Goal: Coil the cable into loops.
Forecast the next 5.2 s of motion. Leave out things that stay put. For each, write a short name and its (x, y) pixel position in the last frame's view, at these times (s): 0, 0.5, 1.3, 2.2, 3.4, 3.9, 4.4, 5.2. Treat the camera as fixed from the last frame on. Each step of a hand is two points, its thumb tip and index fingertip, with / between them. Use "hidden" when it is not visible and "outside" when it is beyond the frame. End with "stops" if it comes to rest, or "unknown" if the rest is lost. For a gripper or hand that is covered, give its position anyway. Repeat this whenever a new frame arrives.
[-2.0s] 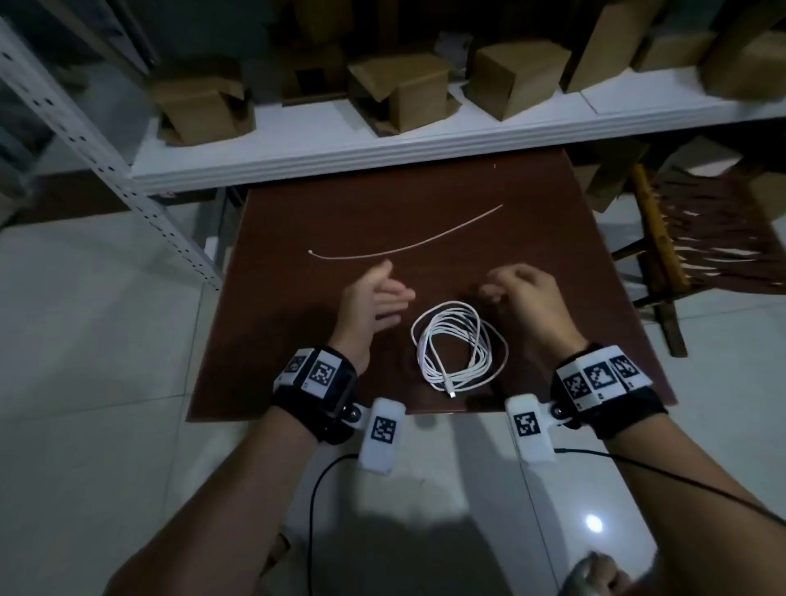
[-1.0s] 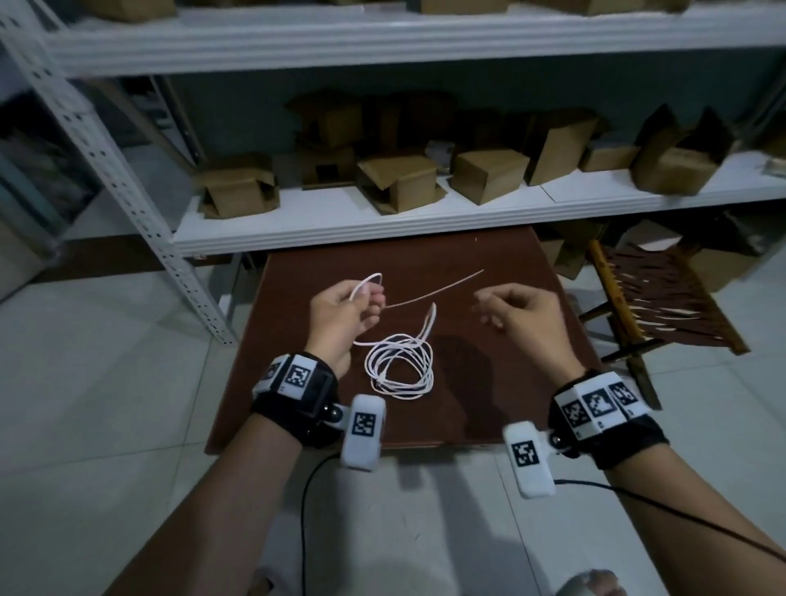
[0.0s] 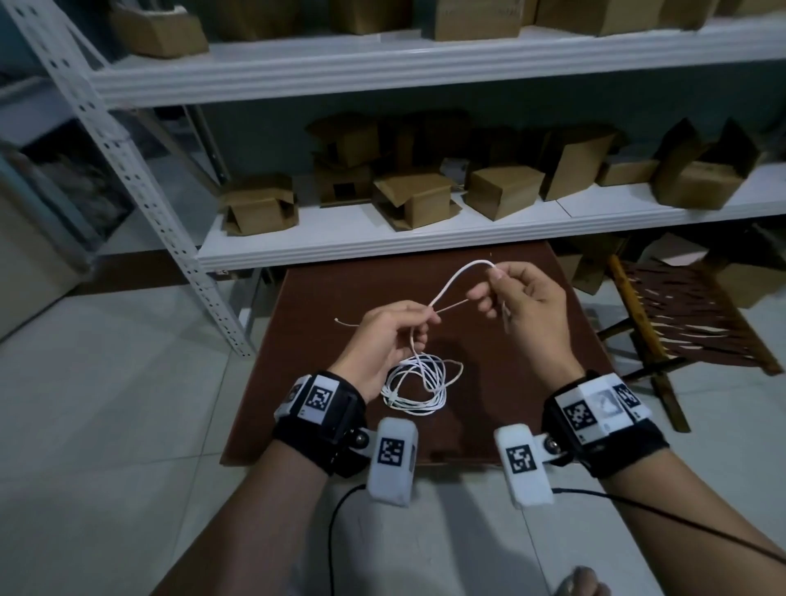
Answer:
white cable: (419, 366) (422, 363) (418, 352) (434, 328) (427, 319) (448, 348) (446, 314) (446, 312)
left hand: (428, 315)/(435, 321) (407, 282)/(417, 293) (404, 281)/(410, 281) (409, 270)/(419, 267) (395, 254)/(419, 258) (436, 264)/(455, 265) (417, 272)/(442, 277) (430, 276)/(434, 274)
right hand: (492, 273)/(489, 277) (497, 282)/(495, 289) (483, 270)/(481, 270) (445, 303)/(459, 301) (431, 329)/(440, 322) (454, 292)/(463, 287) (455, 288)/(442, 297) (459, 286)/(455, 305)

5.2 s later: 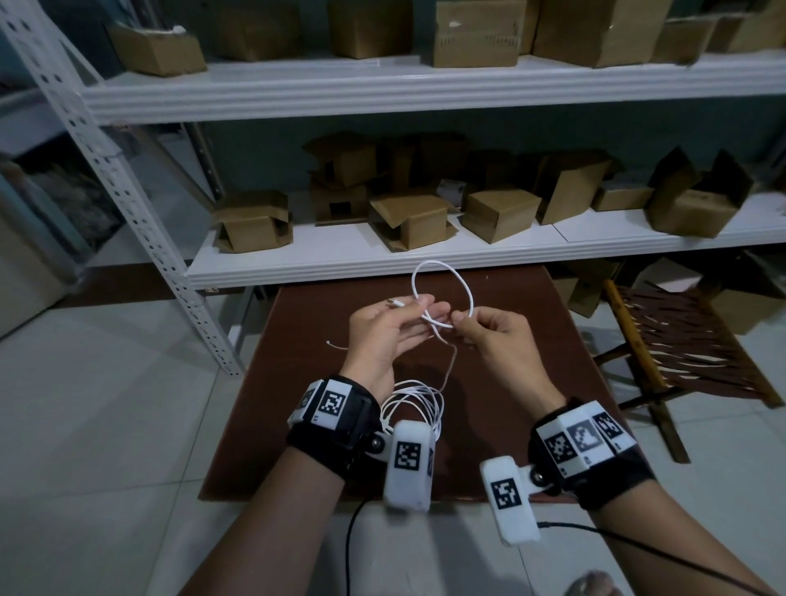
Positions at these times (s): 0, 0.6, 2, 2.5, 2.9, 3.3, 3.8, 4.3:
white cable: (442, 344) (429, 344) (437, 378) (437, 381) (424, 380) (427, 372) (421, 374) (421, 367)
left hand: (426, 306)/(429, 303) (401, 290)/(408, 283) (429, 309)/(445, 306) (424, 303)/(435, 308) (387, 292)/(389, 292) (358, 280)/(368, 285) (377, 290)/(378, 294) (363, 279)/(372, 285)
right hand: (455, 316)/(451, 336) (448, 316)/(444, 331) (443, 319)/(455, 321) (439, 322)/(443, 324) (427, 337)/(434, 344) (442, 336)/(453, 348) (449, 324)/(450, 324) (464, 332)/(469, 329)

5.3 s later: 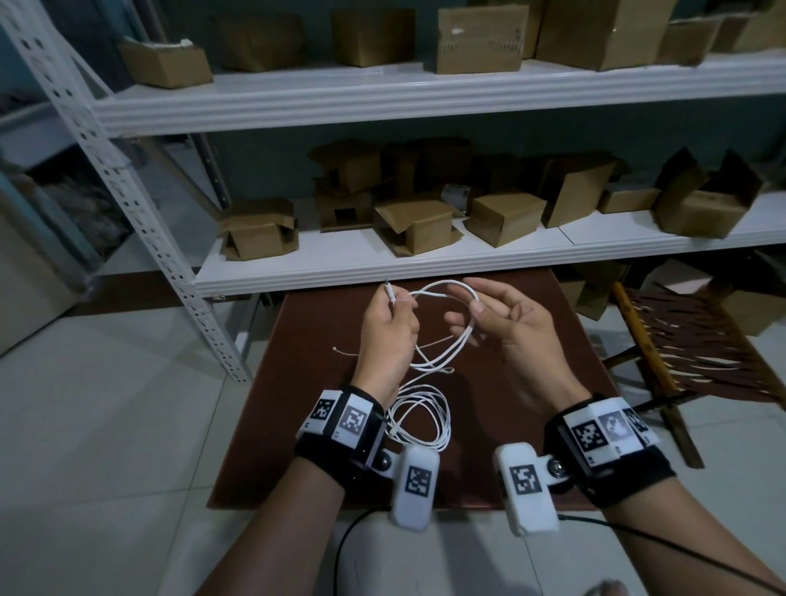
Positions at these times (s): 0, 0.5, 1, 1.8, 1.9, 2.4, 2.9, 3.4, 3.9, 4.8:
white cable: (427, 369) (428, 370) (434, 379) (430, 386) (435, 389) (430, 376) (433, 373) (435, 373) (430, 356) (426, 344)
left hand: (401, 299)/(412, 306) (404, 295)/(412, 302) (440, 328)/(440, 329) (422, 319)/(417, 332) (421, 324)/(418, 353) (419, 315)/(437, 345) (417, 291)/(422, 321) (410, 289)/(422, 315) (380, 278)/(398, 303) (361, 276)/(381, 300)
right hand: (471, 307)/(468, 287) (471, 315)/(470, 300) (476, 306)/(479, 288) (460, 322)/(464, 303) (460, 322)/(464, 304) (474, 314)/(478, 300) (483, 307)/(489, 296) (487, 305)/(493, 295) (465, 303)/(452, 314) (451, 333)/(447, 335)

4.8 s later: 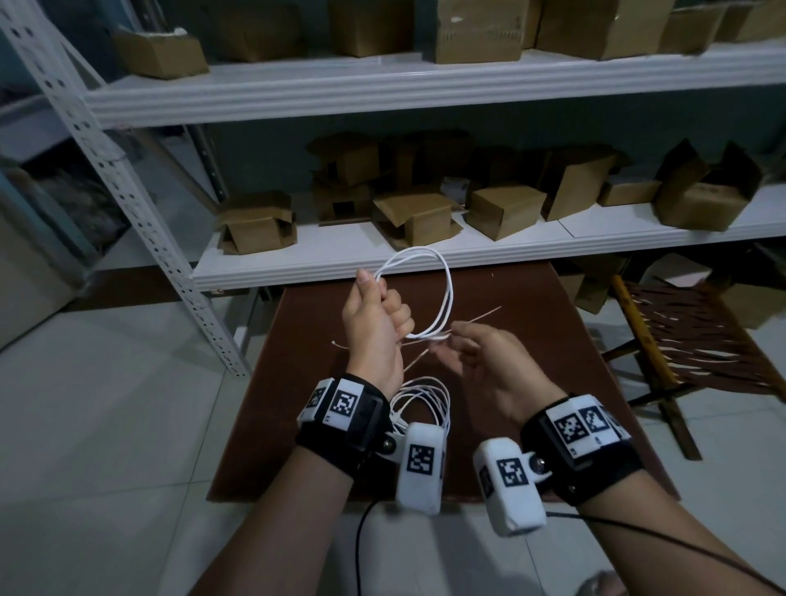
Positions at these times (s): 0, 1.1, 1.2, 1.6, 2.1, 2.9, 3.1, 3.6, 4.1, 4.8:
white cable: (425, 337) (441, 357) (441, 357) (442, 359) (442, 367) (439, 372) (432, 375) (431, 377) (434, 381) (421, 342)
left hand: (359, 269)/(380, 292) (390, 279)/(394, 308) (395, 281)/(397, 309) (396, 280)/(399, 308) (409, 285)/(411, 317) (417, 292)/(429, 325) (414, 288)/(423, 319) (429, 290)/(434, 312) (417, 288)/(426, 319) (364, 267)/(376, 301)
right hand: (451, 325)/(446, 328) (474, 304)/(477, 274) (470, 306)/(471, 277) (467, 305)/(468, 276) (456, 314)/(450, 295) (466, 305)/(452, 297) (465, 307)/(450, 299) (470, 308)/(455, 303) (466, 309)/(454, 306) (464, 300)/(433, 348)

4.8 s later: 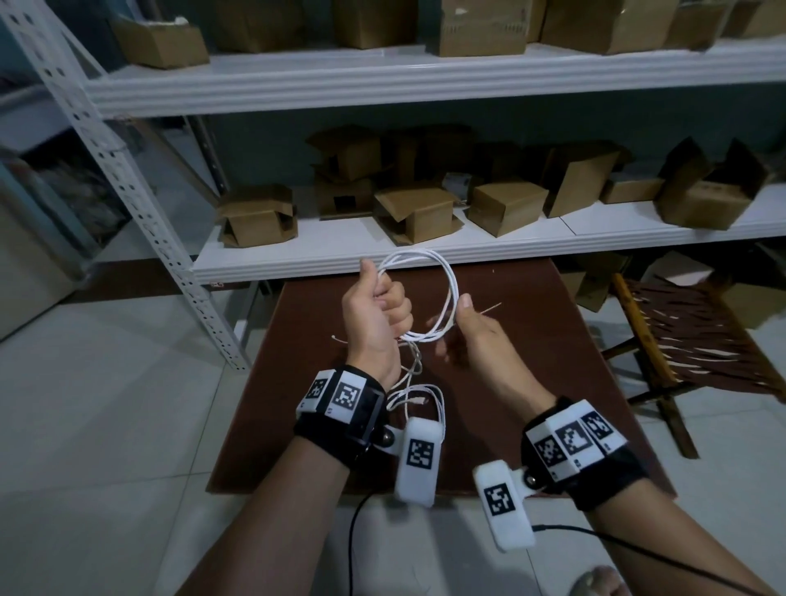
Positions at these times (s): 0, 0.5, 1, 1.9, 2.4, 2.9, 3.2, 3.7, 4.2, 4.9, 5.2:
white cable: (421, 337) (414, 329) (412, 333) (432, 363) (432, 371) (427, 372) (426, 378) (429, 380) (429, 380) (437, 380) (435, 378)
left hand: (365, 261)/(377, 295) (339, 262)/(361, 290) (331, 257)/(349, 286) (408, 271)/(411, 302) (421, 276)/(435, 310) (416, 278)/(420, 311) (422, 282)/(425, 315) (435, 283)/(429, 310) (447, 316)/(439, 326) (424, 316)/(423, 319) (437, 302)/(447, 320)
right hand: (465, 295)/(434, 343) (480, 290)/(452, 289) (494, 293)/(489, 273) (472, 290)/(459, 263) (461, 288)/(445, 268) (465, 293)/(442, 275) (454, 309)/(446, 280) (464, 306)/(448, 283) (460, 304)/(453, 289) (453, 309)/(447, 296) (466, 296)/(462, 284)

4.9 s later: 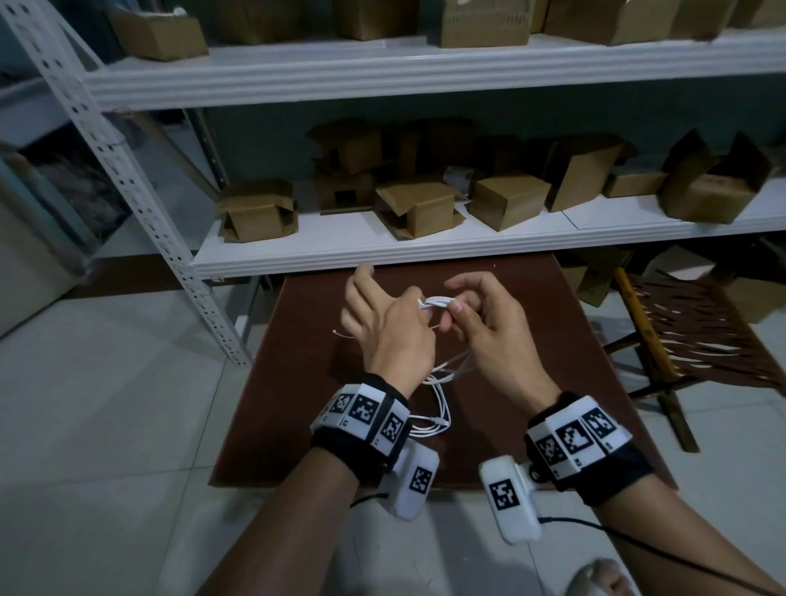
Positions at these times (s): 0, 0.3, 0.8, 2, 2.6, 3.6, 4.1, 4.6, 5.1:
white cable: (438, 374) (436, 372) (438, 368) (422, 328) (433, 336) (441, 347) (436, 354) stops
left hand: (426, 310)/(424, 313) (439, 296)/(449, 314) (436, 274)/(444, 305) (357, 253)/(373, 282) (380, 257)/(389, 286) (415, 275)/(416, 303) (408, 266)/(431, 290) (407, 267)/(432, 295) (409, 276)/(435, 299)
right hand: (454, 302)/(449, 290) (468, 290)/(464, 277) (474, 284)/(469, 274) (482, 278)/(458, 274) (471, 287)/(457, 265) (471, 287)/(467, 315) (463, 291)/(435, 304) (466, 292)/(438, 303) (467, 293)/(442, 311)

